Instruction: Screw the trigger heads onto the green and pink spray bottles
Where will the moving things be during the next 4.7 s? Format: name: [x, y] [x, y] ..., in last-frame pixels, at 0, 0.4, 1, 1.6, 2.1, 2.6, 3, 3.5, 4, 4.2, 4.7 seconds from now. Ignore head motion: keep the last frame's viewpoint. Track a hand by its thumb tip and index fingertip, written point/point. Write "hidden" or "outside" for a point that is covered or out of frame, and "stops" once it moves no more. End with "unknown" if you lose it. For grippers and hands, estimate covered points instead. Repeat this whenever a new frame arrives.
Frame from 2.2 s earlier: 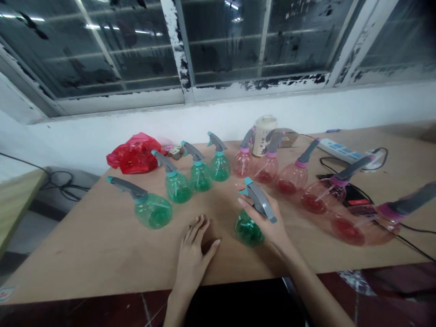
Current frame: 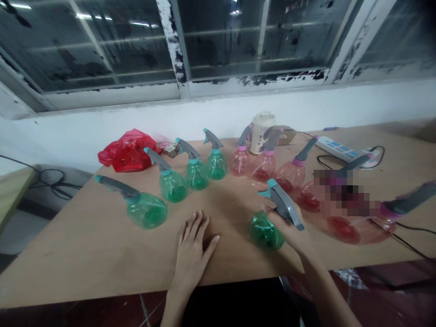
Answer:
green spray bottle with grey trigger head: [268, 226] [262, 223] [258, 227] [258, 227] [257, 227] [255, 227] [255, 226] [255, 227] [255, 229] [253, 227] [214, 246]
left hand: [214, 236]/[209, 217] [214, 236]/[208, 217] [214, 236]/[209, 217] [214, 236]/[208, 217] [214, 236]/[209, 217] [214, 236]/[209, 217] [214, 237]/[209, 217] [214, 237]/[209, 218] [214, 237]/[210, 218] [214, 237]/[209, 218] [228, 256]/[206, 224]
right hand: [263, 207]/[259, 197] [253, 199]/[252, 191] [247, 206]/[244, 198] [247, 206]/[246, 192] [244, 203]/[247, 200] [245, 205]/[245, 192] [245, 206]/[246, 188] [246, 205]/[244, 192] [242, 201]/[248, 206] [241, 204]/[240, 193] [189, 235]/[190, 214]

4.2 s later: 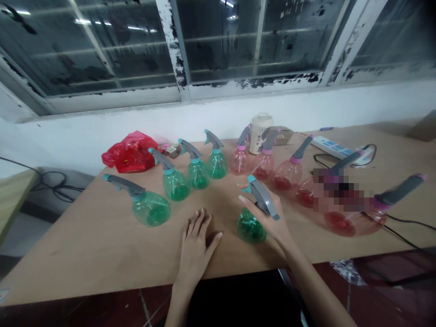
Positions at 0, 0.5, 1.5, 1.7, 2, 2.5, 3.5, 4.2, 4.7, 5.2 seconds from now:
green spray bottle with grey trigger head: [253, 220] [217, 239] [121, 247] stops
green spray bottle with grey trigger head: [149, 204] [149, 204] [150, 209] [152, 207] [158, 209] [213, 219] [264, 227] [260, 224] stops
left hand: [216, 233]/[211, 215] [230, 249]/[209, 220] [141, 252]/[105, 241] unknown
right hand: [242, 199]/[241, 189] [194, 227]/[195, 209] [126, 201]/[135, 176] [123, 197]/[130, 180] [133, 198]/[134, 191] [202, 209]/[205, 204] [256, 209]/[252, 193] [250, 198]/[254, 202] [249, 205]/[243, 190] [249, 204]/[243, 191]

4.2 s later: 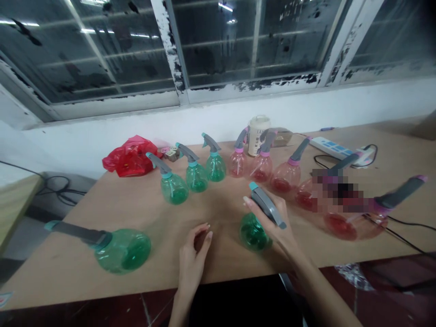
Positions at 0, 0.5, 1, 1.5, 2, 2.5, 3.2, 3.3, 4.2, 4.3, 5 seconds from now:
green spray bottle with grey trigger head: [258, 228] [256, 227] [255, 227] [255, 226] [250, 223] stops
right hand: [246, 202]/[250, 206] [244, 209]/[239, 194] [244, 208]/[239, 195] [243, 206]/[239, 196] [240, 202]/[238, 197] [239, 205]/[235, 191] [238, 203]/[237, 198] [238, 201]/[242, 205] [239, 205]/[235, 191] [239, 205]/[236, 191] [238, 202]/[242, 206]

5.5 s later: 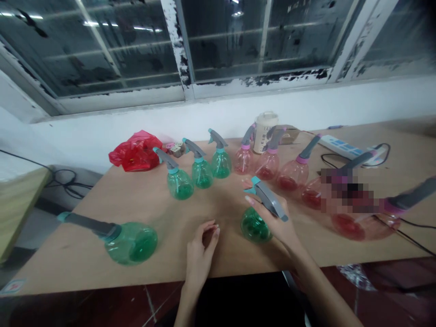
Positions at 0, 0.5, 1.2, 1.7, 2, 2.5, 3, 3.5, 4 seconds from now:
green spray bottle with grey trigger head: [258, 219] [258, 219] [227, 216] [182, 216] [165, 215] [157, 209] [156, 206] stops
green spray bottle with grey trigger head: [178, 181] [178, 181] [178, 181] [178, 181] [178, 181] [178, 181] [178, 183] [185, 188] [235, 211]
left hand: [216, 230]/[214, 224] [216, 231]/[214, 224] [212, 244]/[210, 235] [191, 265]/[191, 253] [184, 270]/[184, 258] [181, 268]/[182, 256] [190, 258]/[190, 246] [192, 256]/[192, 245] [229, 243]/[211, 221]
right hand: [248, 201]/[244, 189] [249, 200]/[246, 190] [209, 200]/[210, 187] [161, 208]/[167, 200] [143, 206]/[152, 204] [137, 210]/[151, 195] [173, 181]/[180, 172] [175, 187]/[185, 179] [229, 211]/[242, 204]

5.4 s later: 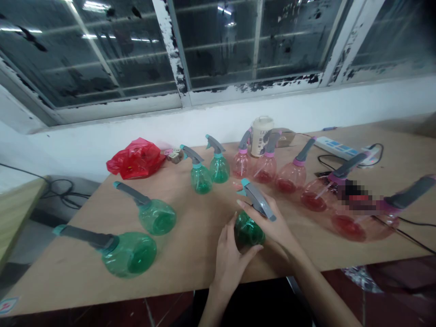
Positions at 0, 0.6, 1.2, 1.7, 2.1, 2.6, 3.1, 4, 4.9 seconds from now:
right hand: [240, 203]/[236, 188] [236, 202]/[236, 195] [239, 201]/[237, 190] [239, 202]/[235, 189] [234, 200]/[236, 196] [240, 198]/[237, 189] [240, 200]/[236, 193] [237, 198]/[241, 201] [239, 205]/[237, 188]

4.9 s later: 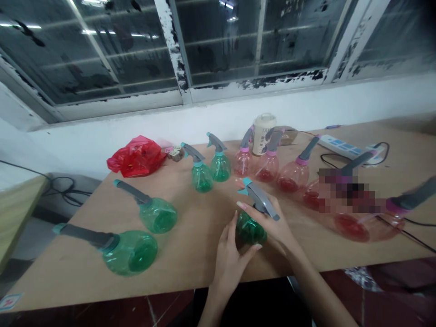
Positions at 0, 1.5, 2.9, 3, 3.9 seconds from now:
green spray bottle with grey trigger head: [251, 223] [252, 223] [242, 220] [243, 220] [196, 196]
left hand: [257, 245]/[237, 213] [251, 248]/[233, 214] [249, 240]/[230, 214] [249, 240]/[230, 215] [204, 252]/[199, 238]
right hand: [240, 204]/[238, 187] [239, 203]/[237, 186] [228, 209]/[235, 183] [230, 215]/[238, 185] [184, 205]/[199, 189]

